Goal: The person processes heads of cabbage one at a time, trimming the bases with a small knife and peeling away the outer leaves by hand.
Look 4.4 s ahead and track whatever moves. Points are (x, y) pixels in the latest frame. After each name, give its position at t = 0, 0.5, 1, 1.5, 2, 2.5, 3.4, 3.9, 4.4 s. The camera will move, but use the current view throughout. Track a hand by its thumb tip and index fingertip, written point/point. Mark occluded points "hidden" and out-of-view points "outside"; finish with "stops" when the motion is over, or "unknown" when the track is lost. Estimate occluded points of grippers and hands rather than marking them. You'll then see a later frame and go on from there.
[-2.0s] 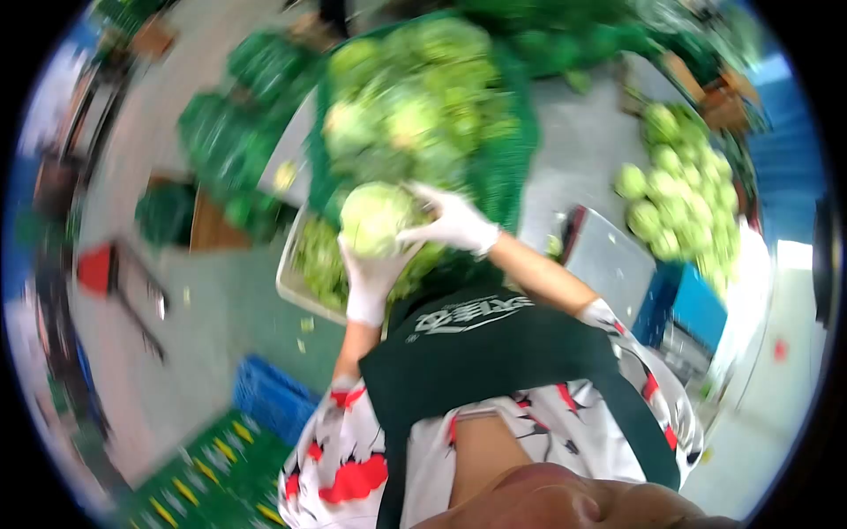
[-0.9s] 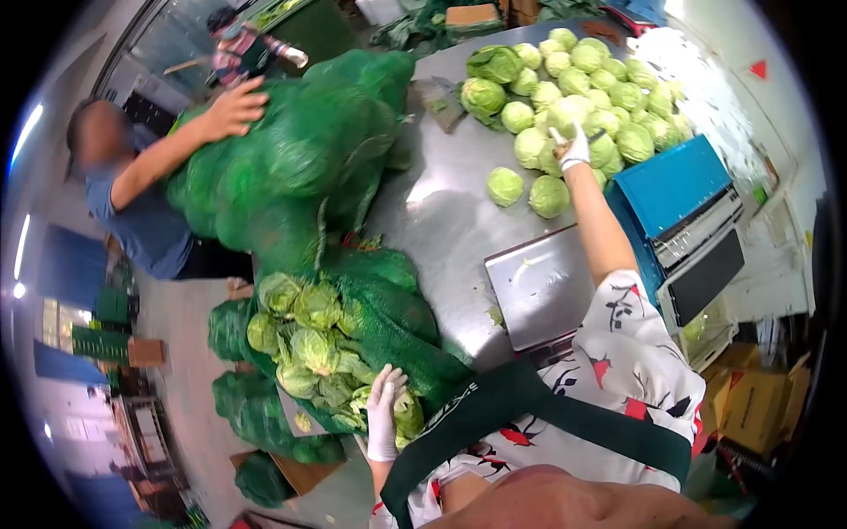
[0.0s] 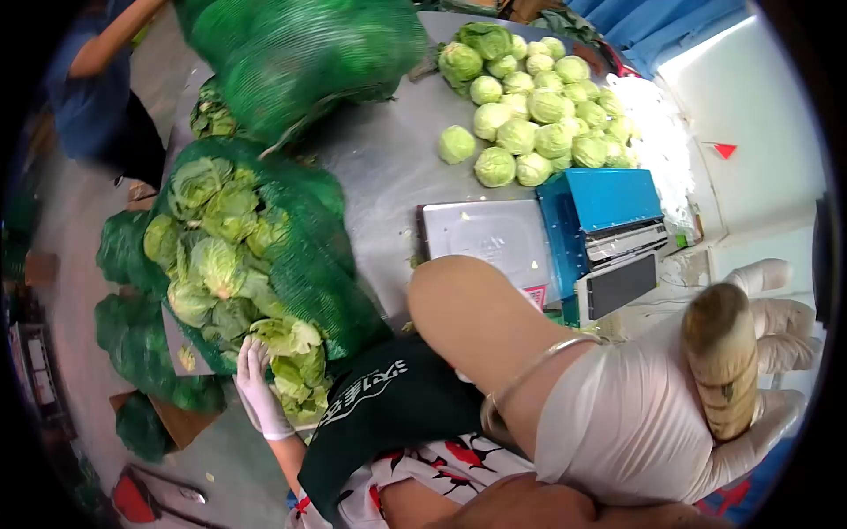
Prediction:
small knife with wooden handle: (721, 350) (457, 45) (453, 96) (498, 122) (487, 109) (528, 109) (531, 105) (526, 89) (515, 80)
full green mesh sack of cabbages: (304, 53) (359, 28) (369, 35) (420, 52) (430, 44) (446, 59) (439, 63) (422, 56) (403, 54)
left hand: (249, 350)/(250, 335) (258, 334)/(254, 321) (273, 314)/(264, 300) (293, 307)/(288, 290) (289, 306)/(283, 288) (288, 308)/(280, 292) (287, 331)/(275, 322) (272, 343)/(264, 338) (260, 336)/(249, 333)
right hand: (645, 463)/(706, 434) (435, 41)/(438, 28) (433, 88)/(435, 78) (484, 112)/(479, 105) (477, 90)/(477, 88) (517, 96)/(506, 94) (519, 90)/(518, 100) (515, 76)/(525, 91) (509, 59)/(505, 64)

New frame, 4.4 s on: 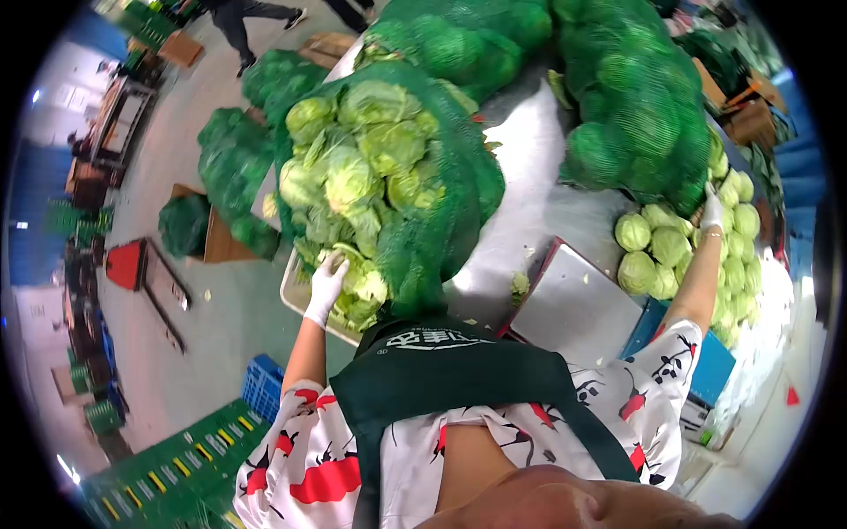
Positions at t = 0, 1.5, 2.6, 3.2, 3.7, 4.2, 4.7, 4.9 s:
green cabbage head: hidden (386, 285) (379, 285) (387, 285) (389, 289) (370, 299) stops
small knife with wooden handle: (703, 201) (380, 300) (404, 282) (417, 296) (433, 290) (431, 289) (392, 282) (394, 280)
full green mesh sack of cabbages: (633, 108) (501, 151) stops
left hand: (348, 261)/(340, 250) (378, 309)/(378, 277) (393, 307)/(358, 264) (397, 311)/(366, 265) (399, 314)/(370, 267) (368, 304)/(355, 290) (368, 302)/(362, 278) (366, 303)/(365, 276)
right hand: (711, 179)/(704, 179) (387, 291)/(382, 271) (403, 285)/(406, 271) (417, 301)/(425, 301) (435, 300)/(440, 296) (429, 300)/(439, 297) (385, 296)/(395, 279) (390, 288)/(397, 279)

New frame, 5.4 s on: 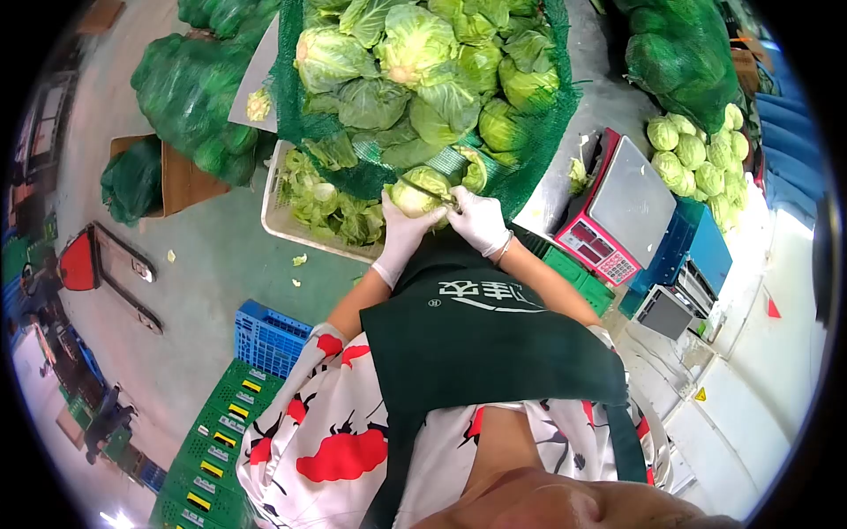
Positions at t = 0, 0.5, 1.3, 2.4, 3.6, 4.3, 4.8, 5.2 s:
green cabbage head: (420, 193) (451, 180) (456, 179) (441, 186) (434, 182) (430, 190) (427, 190) (424, 181)
small knife with wooden handle: (437, 197) (511, 177) (485, 167) (448, 179) (448, 178) (458, 163) (451, 148) (444, 170)
left hand: (438, 208)/(389, 189) (462, 208)/(416, 154) (453, 207)/(426, 149) (447, 215)/(412, 159) (448, 211)/(405, 164) (432, 227)/(403, 168) (432, 220)/(403, 163) (435, 211)/(397, 164)
right hand: (446, 204)/(455, 197) (501, 179)/(514, 158) (486, 180)/(487, 157) (454, 188)/(452, 166) (452, 187)/(458, 156) (437, 176)/(458, 159) (443, 159)/(453, 143) (430, 195)/(450, 155)

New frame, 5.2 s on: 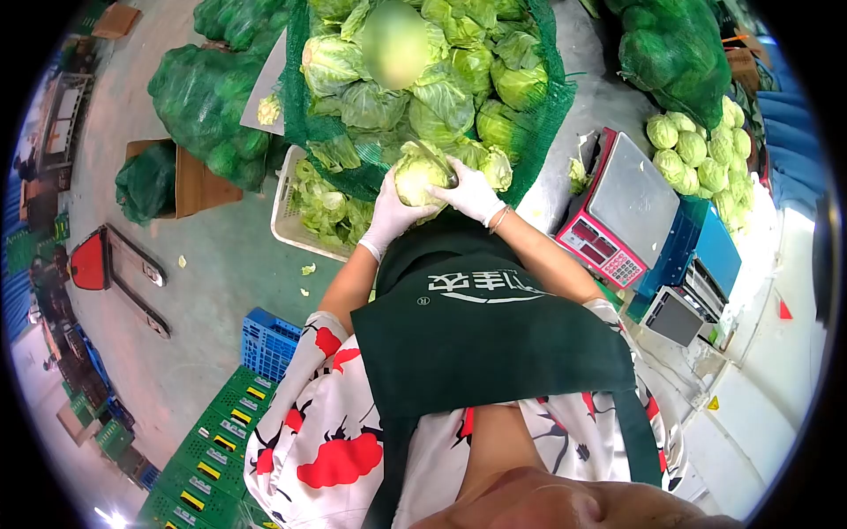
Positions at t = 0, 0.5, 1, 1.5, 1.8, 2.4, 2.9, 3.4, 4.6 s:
green cabbage head: (422, 179) (420, 184) (406, 210) (403, 185) (413, 175) (398, 188) (404, 151) (406, 153) (429, 154)
small knife with wooden handle: (441, 167) (455, 145) (424, 189) (479, 137) (481, 127) (485, 107) (468, 120) (472, 152) (500, 149)
left hand: (433, 207)/(397, 163) (429, 213)/(389, 166) (412, 200)/(405, 199) (395, 187)/(393, 166) (419, 183)/(407, 155) (345, 170)/(394, 154) (358, 159)/(397, 132) (423, 182)/(373, 125) (371, 146)/(425, 133)
right hand: (427, 189)/(447, 154) (447, 171)/(458, 158) (423, 202)/(423, 183) (466, 141)/(475, 127) (449, 167)/(475, 117) (479, 123)/(486, 125) (439, 168)/(438, 130) (473, 145)/(469, 132) (463, 183)/(486, 110)

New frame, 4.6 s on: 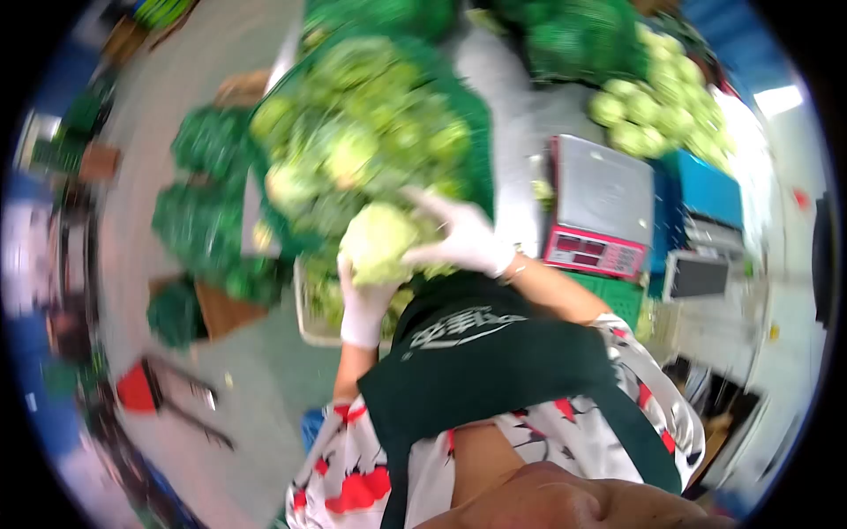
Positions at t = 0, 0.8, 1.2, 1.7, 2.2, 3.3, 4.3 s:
green cabbage head: (380, 243) (708, 110) (711, 106) hidden hidden hidden hidden
leafy green cabbage head: (390, 193) (390, 193) (390, 193) (390, 193) (390, 193) (391, 185) (388, 262)
small knife with wooden handle: (430, 218) (702, 134) (702, 124) (609, 118) (440, 222) (449, 253) (428, 242)
left hand: (335, 253)/(377, 224) (453, 182)/(453, 168) (480, 159)/(474, 141) (371, 206)/(364, 193) (419, 258)/(416, 242) (422, 200)/(367, 197) (416, 272)/(367, 250)
right hand: (408, 259)/(408, 190) (729, 113)/(714, 109) (729, 119)/(718, 110) (607, 102)/(593, 94) (427, 245)/(444, 215) (440, 262)/(431, 260) (415, 233)/(419, 231)

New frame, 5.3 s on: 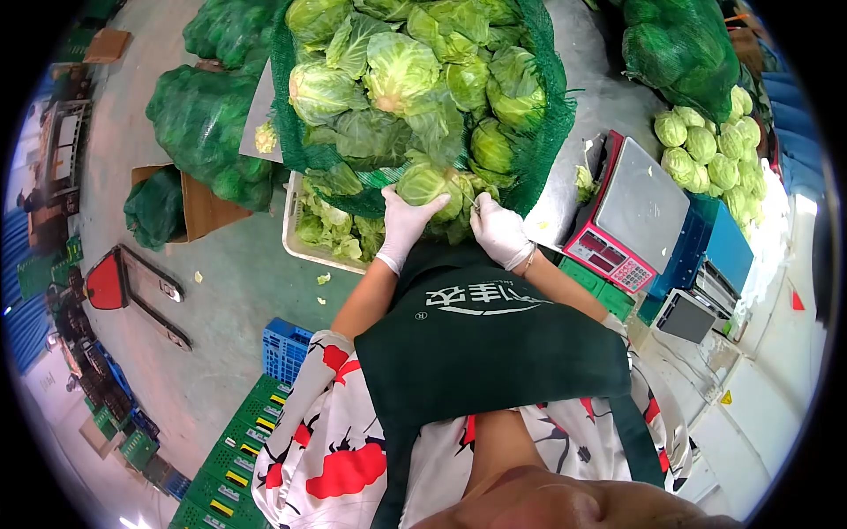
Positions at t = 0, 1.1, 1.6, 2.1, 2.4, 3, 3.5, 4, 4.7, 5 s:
leafy green cabbage head: (427, 190) (402, 218) (399, 182) (413, 183) (411, 183) (385, 217) (411, 194) (419, 203) stops
small knife with wooden handle: (476, 205) (476, 190) (486, 188) (422, 180) (424, 173) (449, 181) (460, 182) (450, 164) (450, 161) (422, 191)
left hand: (444, 197)/(402, 187) (400, 226)/(388, 217) (406, 192)/(362, 178) (427, 209)/(381, 164) (428, 212)/(385, 168) (386, 223)/(381, 215) (429, 216)/(375, 172) (431, 233)/(391, 178) stops
right hand: (473, 212)/(482, 208) (476, 204)/(484, 195) (490, 199)/(499, 206) (435, 189)/(435, 160) (421, 174)/(423, 148) (449, 184)/(444, 169) (454, 182)/(456, 161) (451, 168)/(454, 151) (449, 163)/(454, 158) (435, 199)/(435, 173)

